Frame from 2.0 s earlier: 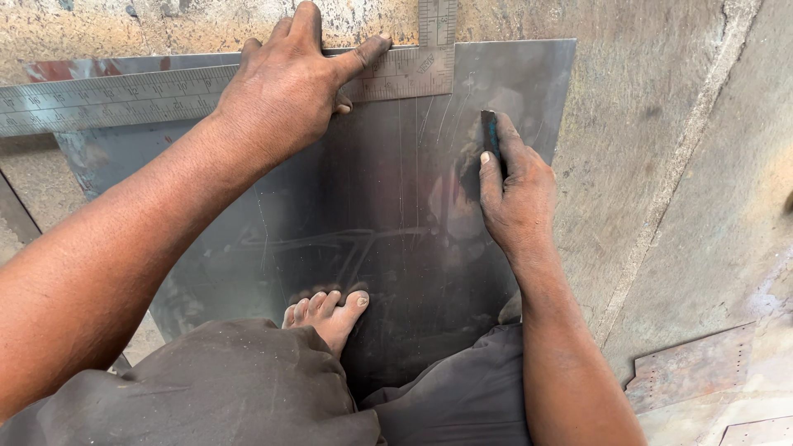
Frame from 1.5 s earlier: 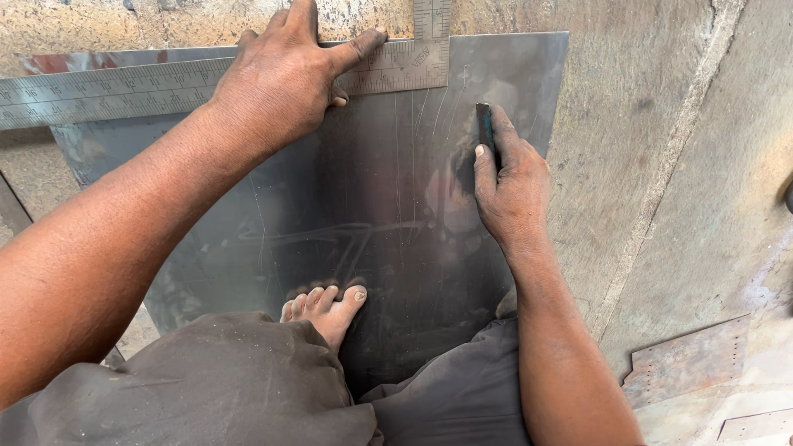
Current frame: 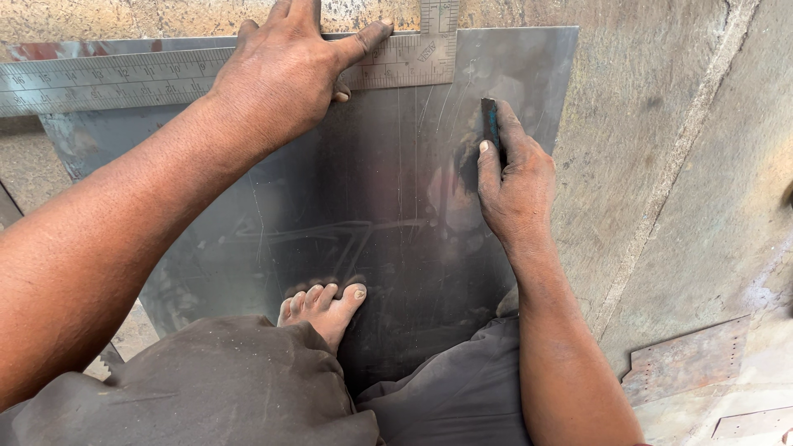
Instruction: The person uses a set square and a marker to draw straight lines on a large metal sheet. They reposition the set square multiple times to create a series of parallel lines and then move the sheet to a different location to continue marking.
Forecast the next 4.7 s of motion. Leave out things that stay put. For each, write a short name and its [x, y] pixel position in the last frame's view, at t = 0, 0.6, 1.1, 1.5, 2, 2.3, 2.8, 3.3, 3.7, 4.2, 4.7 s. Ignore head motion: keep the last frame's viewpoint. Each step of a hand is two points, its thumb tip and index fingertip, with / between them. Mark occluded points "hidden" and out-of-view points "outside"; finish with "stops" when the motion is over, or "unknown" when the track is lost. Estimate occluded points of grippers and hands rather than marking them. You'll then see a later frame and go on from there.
steel L-shaped set square: [399, 62] [398, 62] [400, 61] [402, 60] [437, 55] stops
small dark and teal marking blade: [491, 124] [490, 124] [491, 125] [480, 124] [535, 112] [527, 109] [508, 105] [492, 98] [491, 98] [488, 96] [501, 85]
left hand: [344, 88]/[379, 30] [343, 90]/[377, 31] [344, 90]/[379, 29] [346, 86]/[379, 29] [378, 81]/[415, 22] [380, 80]/[417, 25] [380, 76]/[415, 27] [379, 76]/[416, 26] [378, 76]/[416, 26] [378, 79]/[419, 24] [375, 73]/[425, 24]
right hand: [487, 146]/[503, 101] [487, 146]/[502, 103] [488, 149]/[503, 106] [476, 148]/[493, 102] [519, 123]/[533, 109] [511, 129]/[526, 101] [500, 124]/[521, 88] [489, 117]/[504, 86] [489, 117]/[503, 89] [492, 119]/[504, 79] [499, 110]/[511, 65]

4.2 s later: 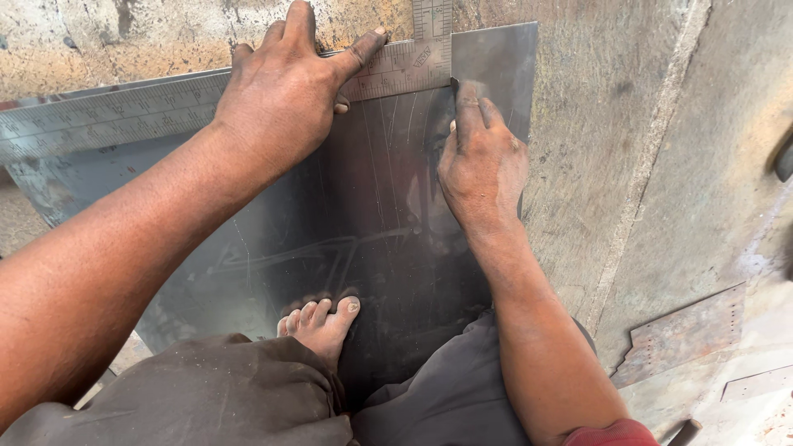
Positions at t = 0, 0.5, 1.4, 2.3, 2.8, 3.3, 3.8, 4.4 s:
steel L-shaped set square: [396, 69] [398, 70] [415, 67] stops
small dark and teal marking blade: [455, 102] [464, 91] [476, 99] [476, 98] [479, 97] stops
left hand: [341, 98]/[374, 39] [336, 94]/[380, 39] [359, 94]/[389, 37] [359, 98]/[387, 35] [360, 96]/[389, 37] [360, 94]/[391, 37] [362, 94]/[391, 39] [356, 86]/[390, 38]
right hand: [461, 124]/[469, 83] [466, 116]/[472, 70] [475, 121]/[487, 80] [478, 121]/[487, 82] stops

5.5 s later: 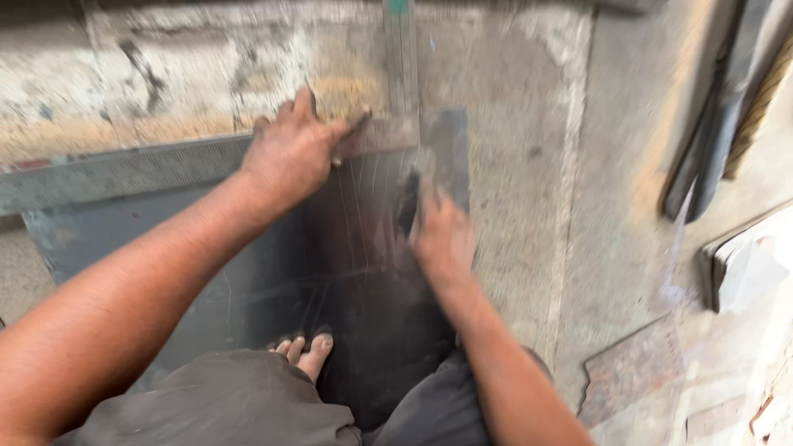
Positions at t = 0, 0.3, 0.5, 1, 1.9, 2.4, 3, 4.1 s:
steel L-shaped set square: [380, 135] [392, 125] [396, 124] [396, 124] [395, 125] [396, 127] [398, 122] [407, 123]
small dark and teal marking blade: [414, 190] [442, 176] [447, 152] [441, 148] [440, 149] [438, 150] [442, 154] [453, 147]
left hand: [328, 144]/[367, 105] [346, 147]/[375, 101] [351, 145]/[378, 106] [354, 146]/[374, 105] [352, 145]/[376, 105] [349, 146]/[376, 107] [341, 135]/[382, 97] [363, 139]/[387, 106]
right hand: [424, 209]/[428, 163] [443, 190]/[446, 156] [449, 169]/[456, 137] [441, 167]/[447, 136] [442, 167]/[449, 136] [442, 172]/[449, 140] [442, 181]/[447, 142] [455, 167]/[460, 138]

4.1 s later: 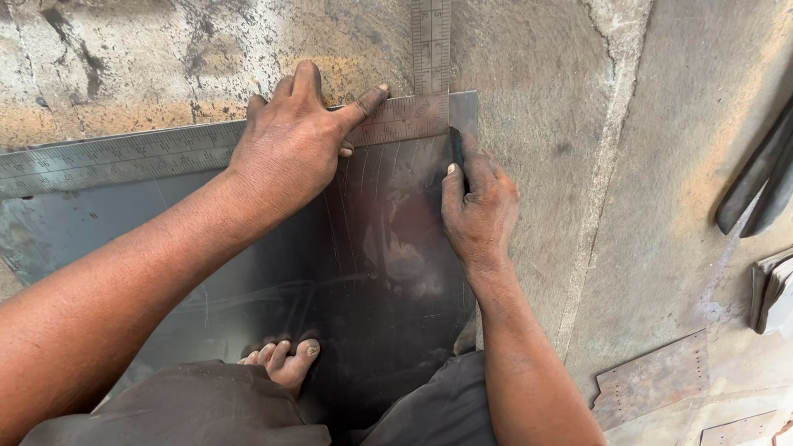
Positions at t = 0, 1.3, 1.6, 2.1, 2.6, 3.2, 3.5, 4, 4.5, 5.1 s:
steel L-shaped set square: [400, 119] [402, 118] [402, 118] [400, 120] [402, 120] [402, 119] [414, 117] [420, 116] stops
small dark and teal marking blade: [456, 147] [456, 148] [453, 148] [465, 145] [437, 197] [450, 194] [501, 150] [514, 141] [508, 141] [484, 144]
left hand: [346, 138]/[376, 97] [347, 143]/[380, 95] [344, 146]/[381, 96] [345, 144]/[381, 93] [344, 151]/[380, 100] [343, 143]/[382, 100] [360, 145]/[390, 96] [367, 139]/[395, 93] stops
right hand: [457, 171]/[466, 137] [455, 169]/[467, 132] [452, 170]/[466, 130] [468, 167]/[475, 130] [441, 219]/[445, 179] [450, 220]/[457, 181] [494, 167]/[511, 134] [503, 157]/[526, 128] [496, 161]/[524, 128] [479, 167]/[491, 133]

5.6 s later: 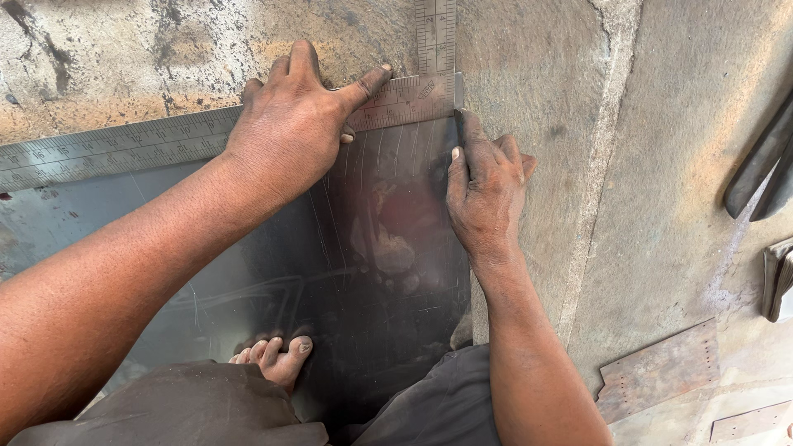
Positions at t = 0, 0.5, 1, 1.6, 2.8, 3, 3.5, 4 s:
small dark and teal marking blade: [460, 130] [461, 130] [461, 131] [486, 124] [498, 126] [501, 126] [500, 126] [494, 128]
right hand: [457, 154]/[466, 117] [458, 154]/[466, 114] [459, 155]/[467, 118] [479, 148]/[495, 112] [488, 146]/[512, 113] [493, 145]/[515, 114] [492, 148]/[514, 115] [486, 152]/[512, 112]

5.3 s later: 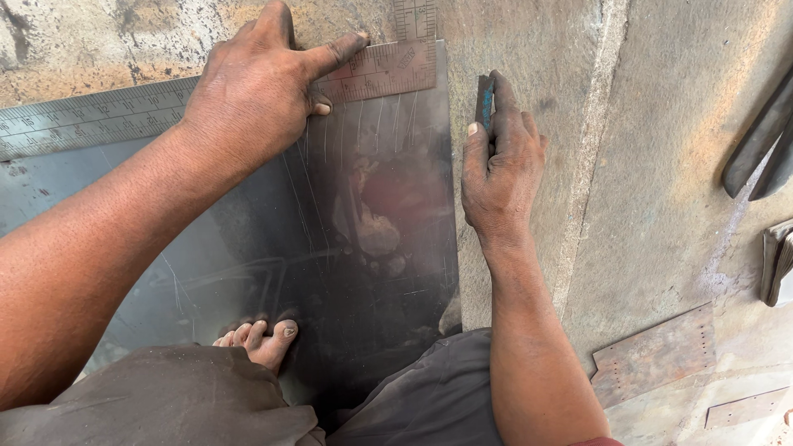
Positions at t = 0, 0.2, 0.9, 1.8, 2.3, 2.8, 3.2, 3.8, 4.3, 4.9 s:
steel L-shaped set square: [382, 71] [380, 72] [375, 72] [380, 73] [375, 71] [370, 79] [236, 195] [121, 331] [143, 310] [169, 96]
small dark and teal marking blade: [484, 103] [482, 105] [479, 106] [441, 105] [439, 121] [432, 177] [342, 315] [249, 183] [627, 247] [592, 189]
left hand: [328, 110]/[352, 44] [328, 107]/[352, 45] [324, 106]/[345, 46] [322, 106]/[349, 45] [316, 102]/[353, 43] [320, 109]/[355, 45] [229, 236]/[205, 165] [247, 361]/[246, 326] [204, 349]/[183, 309] [164, 140]/[105, 68]
right hand: [476, 130]/[499, 80] [475, 131]/[498, 80] [471, 133]/[490, 81] [441, 133]/[452, 89] [442, 154]/[449, 107] [435, 204]/[441, 163] [365, 333]/[361, 307] [287, 213]/[268, 186] [613, 269]/[639, 261] [567, 181]/[599, 191]

